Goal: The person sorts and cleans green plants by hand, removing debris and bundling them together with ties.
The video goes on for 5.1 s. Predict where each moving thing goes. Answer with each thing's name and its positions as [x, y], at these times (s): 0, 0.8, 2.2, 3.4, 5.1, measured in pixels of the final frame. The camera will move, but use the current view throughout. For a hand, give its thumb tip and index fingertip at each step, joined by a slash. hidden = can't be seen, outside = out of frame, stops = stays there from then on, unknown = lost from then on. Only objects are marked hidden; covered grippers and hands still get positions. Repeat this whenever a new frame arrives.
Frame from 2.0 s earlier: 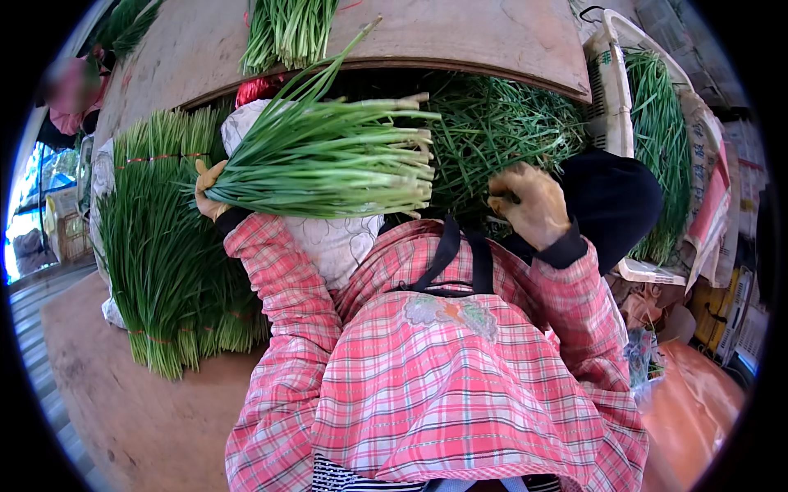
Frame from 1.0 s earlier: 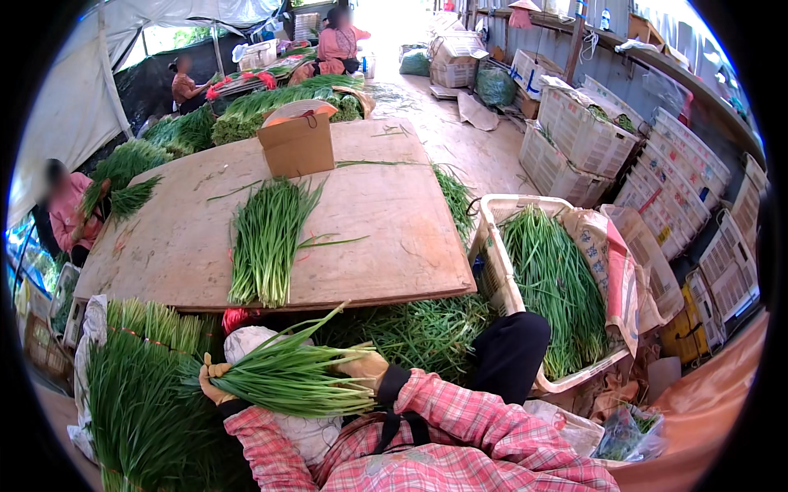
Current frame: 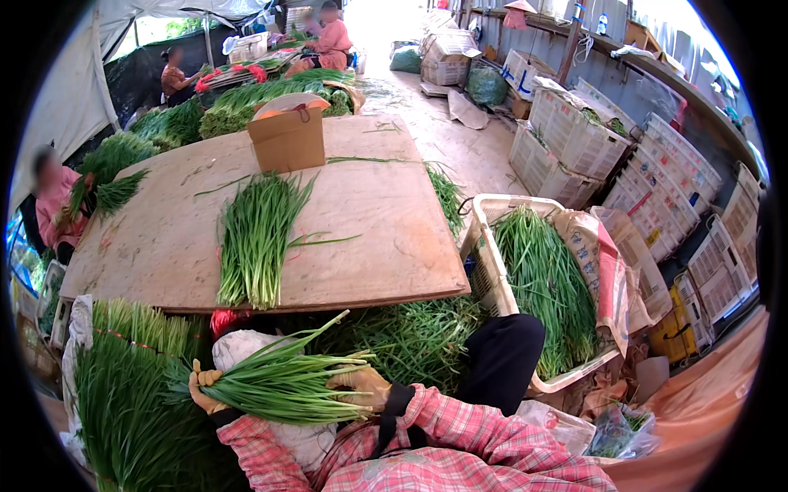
bunch of green garlic chives: [281, 381] [283, 384] [282, 392] [293, 392] [276, 412]
left hand: [190, 373]/[191, 357] [186, 369]/[188, 354] [187, 376]/[187, 383] [196, 369]/[202, 368] [184, 369]/[188, 363]
right hand: [334, 398]/[324, 386] [378, 401]/[370, 394] [365, 404]/[338, 380] [357, 405]/[348, 397] [347, 397]/[343, 391]

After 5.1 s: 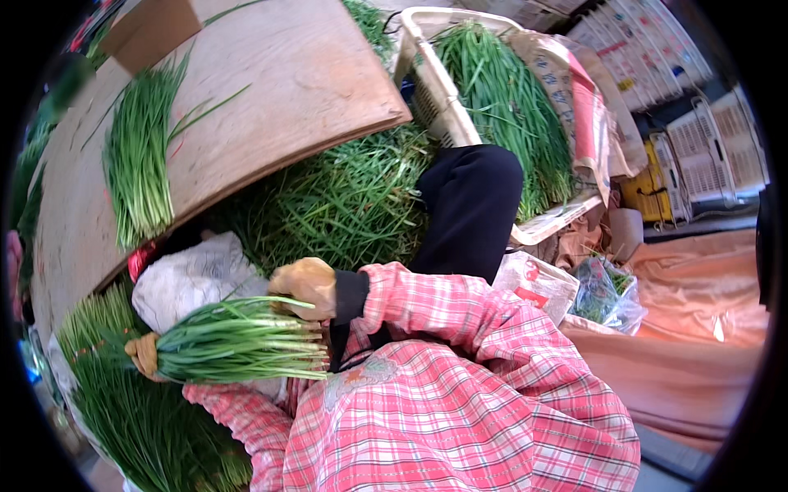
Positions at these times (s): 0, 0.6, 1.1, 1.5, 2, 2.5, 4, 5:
bunch of green garlic chives: [228, 341] [234, 339] [236, 345] [233, 347] [232, 343] [238, 335] [234, 338] [207, 324]
left hand: [139, 336]/[139, 328] [138, 352]/[133, 344] [139, 358]/[133, 349] [141, 361]/[132, 351] [140, 358]/[132, 347] [143, 359]/[135, 347] [139, 346]/[134, 332] [110, 341]/[107, 325]
right hand: [285, 302]/[280, 295] [273, 285]/[262, 274] [317, 272]/[314, 258] [283, 311]/[286, 308] [296, 306]/[292, 300] [350, 263]/[343, 241] [315, 309]/[303, 300] [364, 249]/[362, 244]

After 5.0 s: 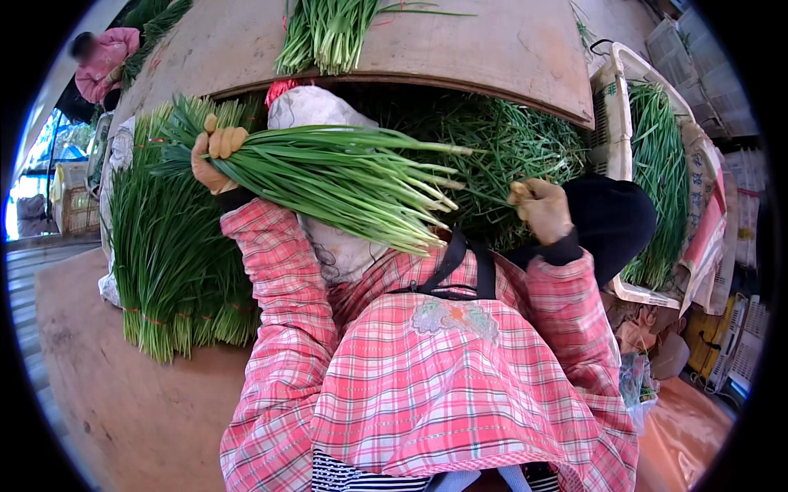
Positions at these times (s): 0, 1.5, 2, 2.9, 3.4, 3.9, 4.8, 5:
bunch of green garlic chives: [320, 175] [514, 55] [519, 98] [489, 101] [488, 90] [477, 91] [483, 107] [483, 108]
left hand: [205, 134]/[216, 116] [556, 1]/[553, 9] [458, 127]/[487, 143] [470, 172]/[474, 164] [468, 166]/[476, 164] [453, 161]/[470, 173] [455, 141]/[490, 156] [458, 145]/[491, 160]
right hand: [503, 199]/[500, 195] [467, 120]/[460, 95] [515, 86]/[491, 85] [475, 161]/[486, 145] [480, 165]/[489, 154] [471, 170]/[487, 150] [504, 173]/[518, 153] [473, 178]/[481, 163]

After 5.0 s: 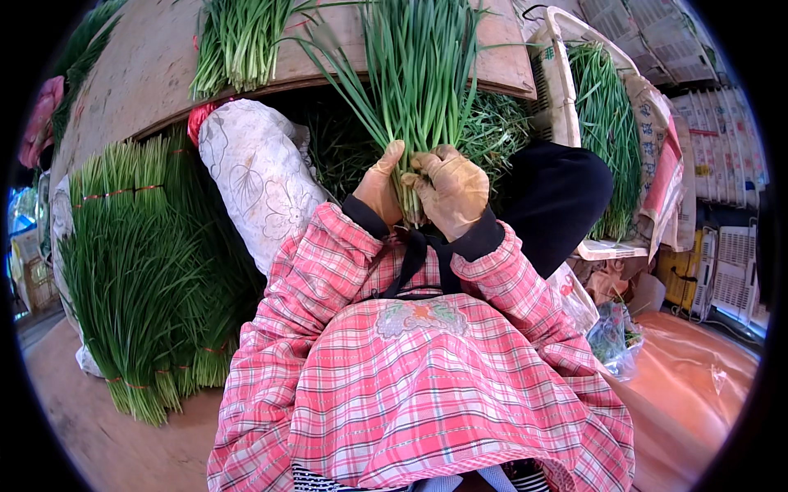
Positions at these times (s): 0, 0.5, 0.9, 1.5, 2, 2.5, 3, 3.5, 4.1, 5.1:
left hand: [393, 141]/[431, 150] [402, 143]/[436, 154] [414, 147]/[441, 158] [425, 155]/[435, 161] [396, 136]/[442, 150] [381, 130]/[433, 131] [386, 132]/[432, 135] [411, 135]/[457, 154] [435, 154]/[445, 151] [431, 138]/[447, 142]
right hand: [416, 175]/[421, 158] [416, 180]/[417, 168] [443, 194]/[444, 189] [578, 198]/[586, 184] [542, 207]/[522, 202] [447, 180]/[462, 168] [428, 166]/[428, 155] [438, 192]/[434, 182] [436, 193]/[437, 184] [431, 210]/[442, 208]

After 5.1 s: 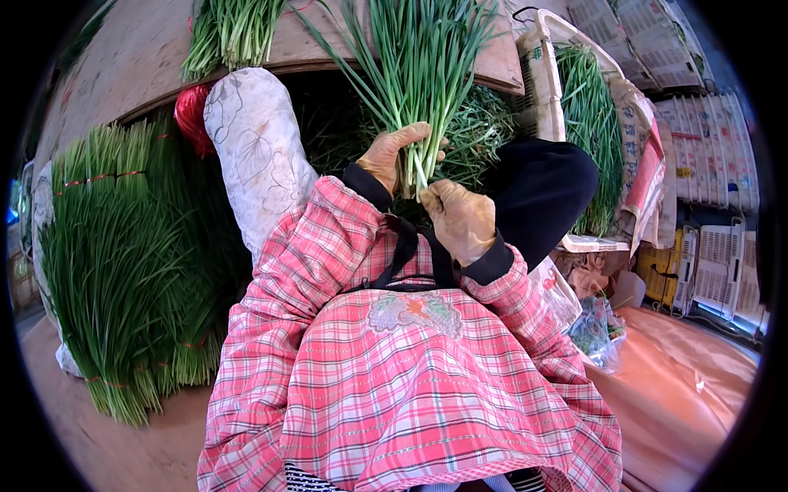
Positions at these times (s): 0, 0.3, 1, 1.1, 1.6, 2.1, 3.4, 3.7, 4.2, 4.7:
left hand: [422, 126]/[437, 131] [397, 109]/[440, 124] [408, 118]/[438, 129] [408, 118]/[437, 129] [411, 125]/[435, 131] [409, 130]/[424, 137] [397, 113]/[432, 125] stops
right hand: [421, 197]/[432, 195] [426, 170]/[439, 167] [604, 170]/[598, 161] [620, 177]/[616, 169] [600, 164]/[601, 159] [426, 153]/[426, 136] [422, 162]/[424, 131] [420, 150]/[417, 142] [463, 185]/[462, 171] [435, 155]/[440, 156]

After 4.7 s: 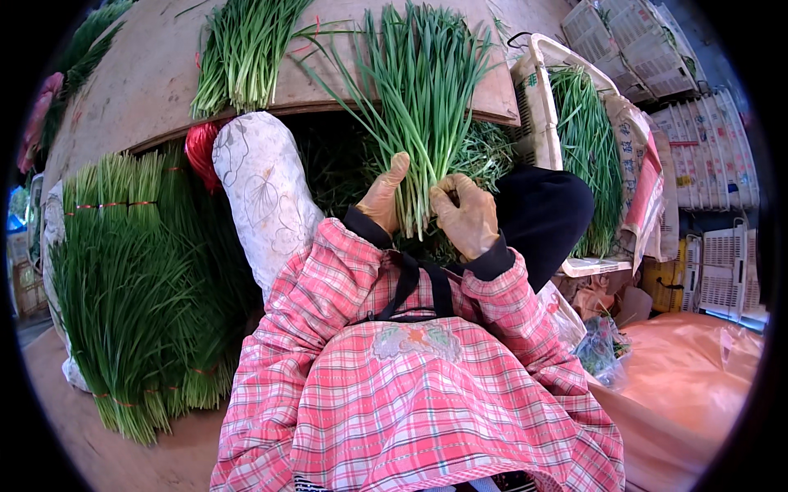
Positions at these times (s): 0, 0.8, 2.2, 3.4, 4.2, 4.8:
left hand: [397, 155]/[437, 163] [409, 153]/[432, 164] [403, 165]/[437, 170] [414, 178]/[441, 178] [402, 176]/[425, 174] [399, 176]/[430, 172]
right hand: [434, 193]/[440, 194] [436, 245]/[444, 239] [422, 205]/[428, 195] [429, 203]/[436, 193] [430, 181]/[429, 171] [420, 211]/[424, 207]

